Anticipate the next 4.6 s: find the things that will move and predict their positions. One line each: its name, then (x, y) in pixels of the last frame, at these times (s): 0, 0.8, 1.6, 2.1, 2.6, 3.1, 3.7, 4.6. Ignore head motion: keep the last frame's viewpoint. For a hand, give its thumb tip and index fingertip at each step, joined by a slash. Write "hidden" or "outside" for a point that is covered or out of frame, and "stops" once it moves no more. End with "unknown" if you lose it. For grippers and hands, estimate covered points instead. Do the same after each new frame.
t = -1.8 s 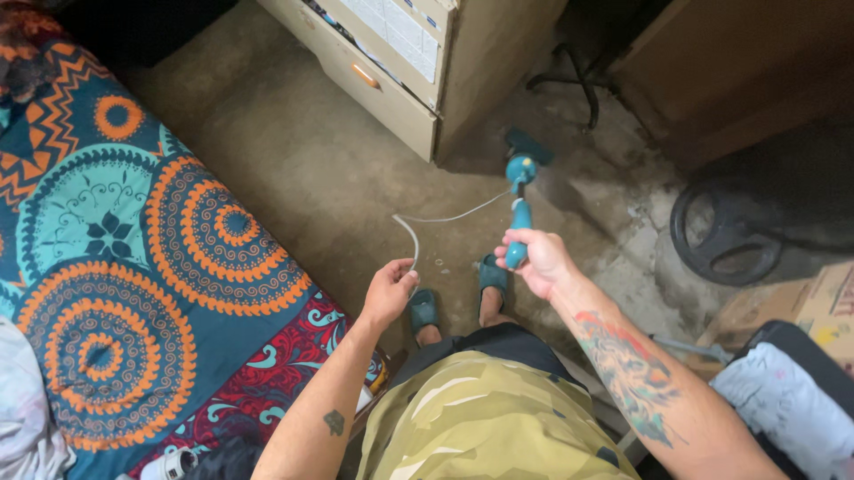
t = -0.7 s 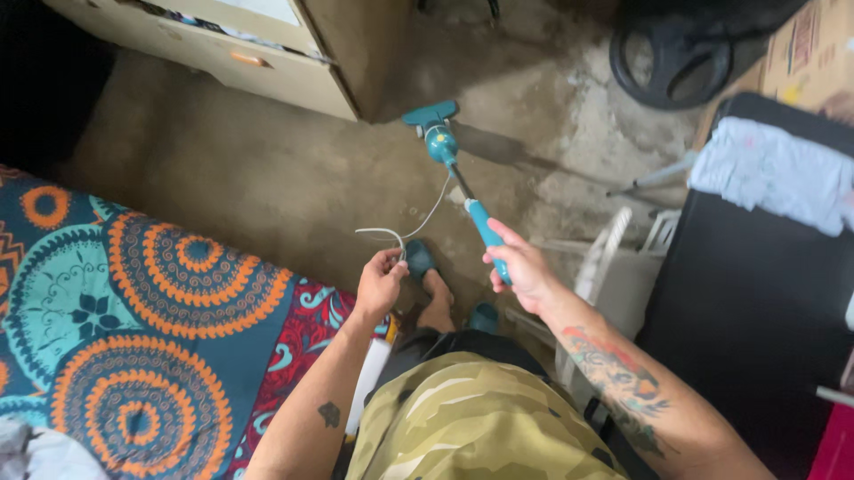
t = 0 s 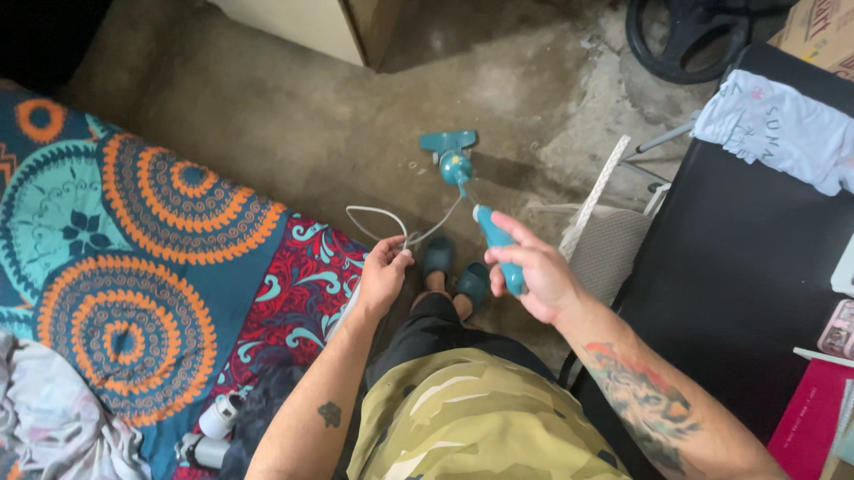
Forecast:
teal stick vacuum cleaner: (458, 173) (423, 253) (417, 260) (433, 273) (445, 268) (511, 166) (516, 192) (550, 166)
white power cord: (360, 208) (326, 242) (329, 225) (340, 220) (375, 163) (407, 152) (387, 168) (425, 196)
left hand: (408, 254)/(405, 240) (386, 286)/(389, 272) (371, 304)/(378, 290) (381, 302)/(386, 287) (411, 274)/(416, 262) (438, 249)/(438, 238) (439, 246)/(438, 235) (432, 263)/(431, 253)
right hand: (499, 252)/(492, 218) (466, 342)/(463, 340) (461, 313)/(454, 315) (437, 328)/(436, 331) (469, 272)/(465, 274) (514, 232)/(513, 234) (506, 239)/(505, 241) (528, 220)/(528, 221)

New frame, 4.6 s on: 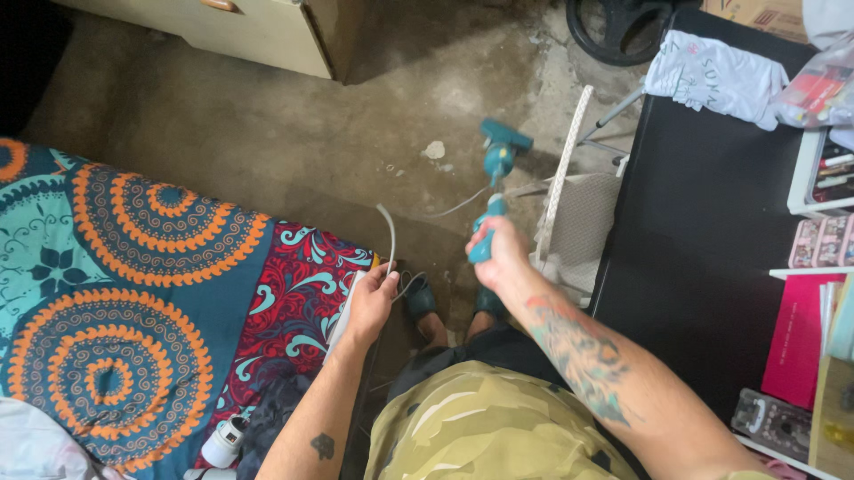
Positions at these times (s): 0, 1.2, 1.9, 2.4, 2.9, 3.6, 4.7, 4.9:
teal stick vacuum cleaner: (498, 165) (535, 122) (555, 11) (544, 49) (536, 44) (565, 56) (609, 61) (610, 63)
white power cord: (382, 209) (415, 180) (443, 79) (396, 92) (386, 62) (410, 86) (471, 102) (473, 95)
left hand: (395, 275)/(395, 265) (390, 239)/(394, 235) (416, 143)/(417, 148) (406, 143)/(408, 146) (406, 137)/(408, 140) (401, 144)/(405, 147) (412, 153)/(414, 151) (412, 152)/(415, 150)
right hand: (484, 221)/(485, 222) (525, 180)/(521, 180) (532, 92)/(528, 99) (482, 114)/(477, 121) (499, 70)/(498, 78) (527, 84)/(524, 92) (596, 72)/(592, 76) (599, 68)/(594, 70)

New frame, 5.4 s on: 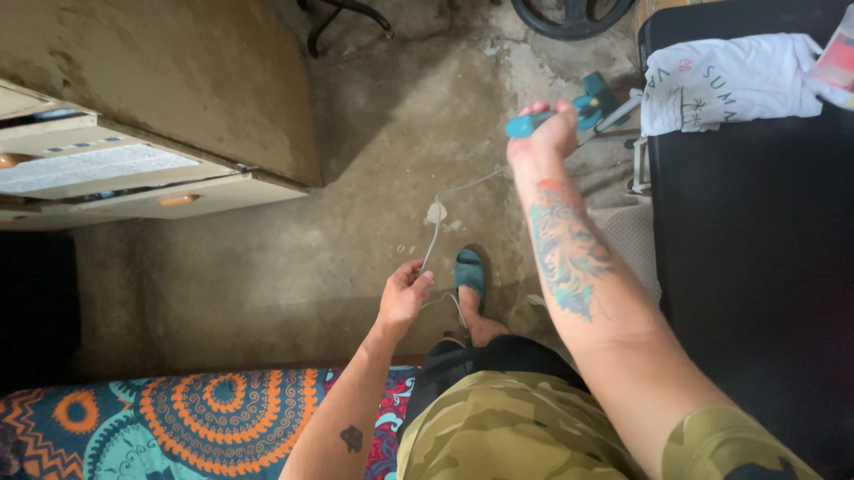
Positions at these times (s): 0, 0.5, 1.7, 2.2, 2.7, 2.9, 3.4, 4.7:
teal stick vacuum cleaner: (583, 112) (577, 114) (489, 187) (484, 243) (501, 300) (511, 296) (502, 266) (424, 356)
white power cord: (438, 200) (457, 200) (369, 259) (358, 291) (392, 310) (435, 243) (549, 200) (346, 300)
white plastic chair: (623, 247) (623, 247) (623, 247) (623, 247) (623, 247) (623, 247) (618, 236) (530, 278)
left hand: (430, 274)/(428, 262) (431, 277)/(431, 265) (414, 310)/(407, 292) (433, 324)/(424, 305) (535, 372)/(523, 316) (556, 368)/(545, 328) (551, 335)/(548, 316) (449, 392)/(435, 379)
right hand: (564, 104)/(554, 107) (530, 142)/(531, 146) (487, 303)/(491, 300) (474, 328)/(479, 331) (536, 403)/(540, 402) (564, 402)/(568, 399) (574, 271)/(601, 235) (509, 328)/(476, 304)

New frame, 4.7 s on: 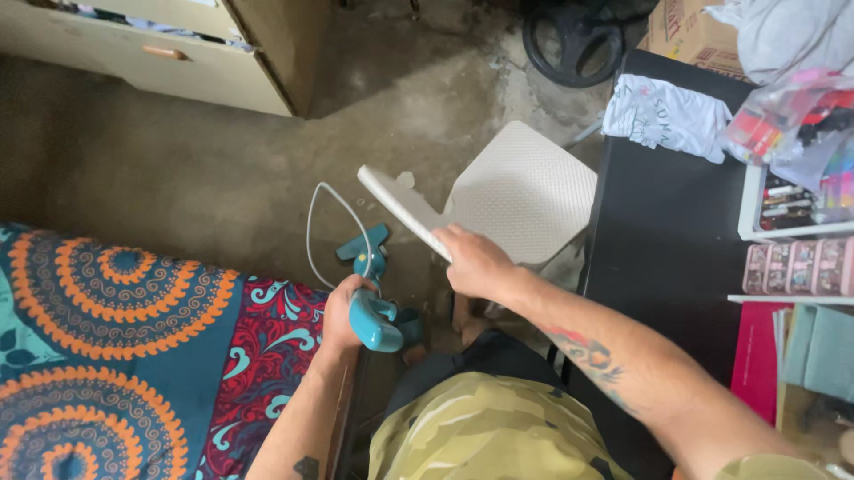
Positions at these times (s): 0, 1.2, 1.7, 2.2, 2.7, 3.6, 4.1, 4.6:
teal stick vacuum cleaner: (370, 267) (360, 286) (372, 259) (369, 238) (371, 226) (364, 210) (372, 206) (375, 205)
white power cord: (322, 184) (323, 193) (299, 175) (380, 135) (345, 119) (350, 100) (377, 95) (392, 93)
white plastic chair: (494, 207) (475, 224) (489, 181) (481, 135) (469, 146) (499, 111) (508, 60) (522, 39)
left hand: (380, 306)/(372, 292) (366, 318)/(357, 303) (370, 278)/(363, 265) (374, 244)/(371, 243) (373, 234)/(372, 230) (368, 226)/(368, 216) (390, 224)/(387, 215) (389, 221)/(387, 211)
right hand: (457, 263)/(436, 233) (472, 303)/(460, 303) (532, 250)/(515, 235) (493, 191)/(505, 178) (478, 217)/(480, 212) (561, 169)/(562, 166) (521, 113)/(526, 113) (609, 87)/(605, 82)

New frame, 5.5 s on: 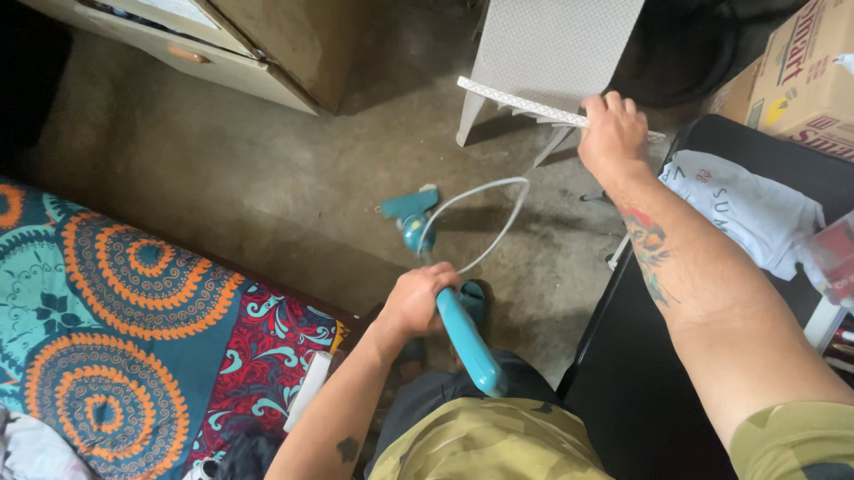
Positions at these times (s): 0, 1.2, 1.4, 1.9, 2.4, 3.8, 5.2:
teal stick vacuum cleaner: (419, 236) (366, 189) (373, 174) (355, 186) (370, 119) (455, 401) (604, 324)
white power cord: (524, 181) (320, 165) (331, 162) (308, 149) (378, 145) (470, 323) (513, 255)
white plastic chair: (544, 73) (576, 154) stops
left hand: (450, 314)/(453, 292) (376, 285)/(370, 257) (350, 285)/(355, 266) (334, 265)/(339, 244) (334, 250)/(347, 242) (388, 315)/(378, 311) (426, 254)/(435, 251)
right hand: (581, 128)/(586, 105) (420, 300)/(429, 274) (413, 296)/(426, 271) (362, 284)/(379, 254) (380, 238)/(400, 220) (346, 472)/(366, 463) (500, 328)/(499, 329)

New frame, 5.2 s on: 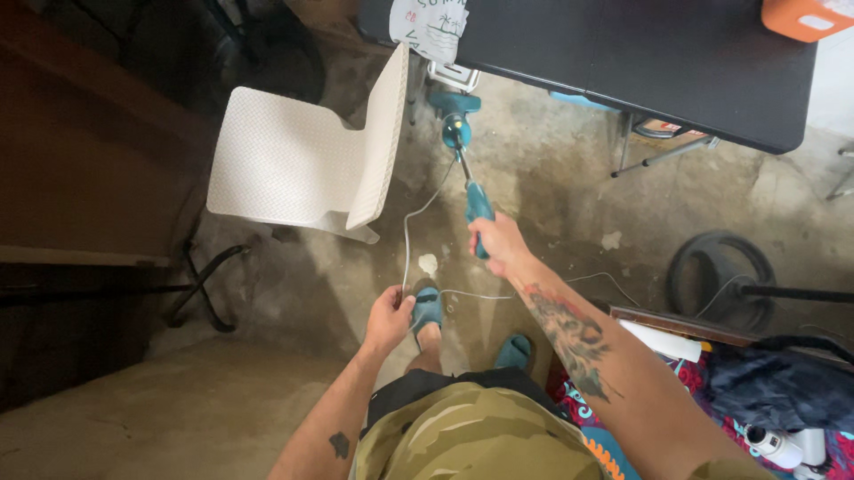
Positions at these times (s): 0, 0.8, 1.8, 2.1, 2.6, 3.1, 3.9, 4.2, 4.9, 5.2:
teal stick vacuum cleaner: (458, 136) (457, 139) (453, 126) (449, 128) (452, 159) (465, 145) (484, 154) (502, 186) (538, 113) (553, 125)
white power cord: (407, 217) (403, 212) (403, 210) (402, 207) (388, 220) (413, 213) (427, 201) (422, 210) (476, 206) (477, 200)
left hand: (413, 298)/(411, 290) (411, 295)/(409, 285) (413, 296)/(412, 286) (413, 289)/(411, 281) (413, 291)/(413, 281) (409, 293)/(412, 283) (412, 281)/(420, 271) (406, 282)/(413, 274) (447, 293)/(440, 285) (448, 318)/(442, 318)
right hand: (472, 226)/(474, 226) (476, 240)/(478, 240) (475, 213)/(476, 215) (468, 207)/(471, 210) (484, 248)/(485, 251) (512, 233)/(522, 221) (519, 235)/(532, 219) (516, 270)/(531, 253) (558, 210)/(575, 190) (567, 187)/(583, 167)

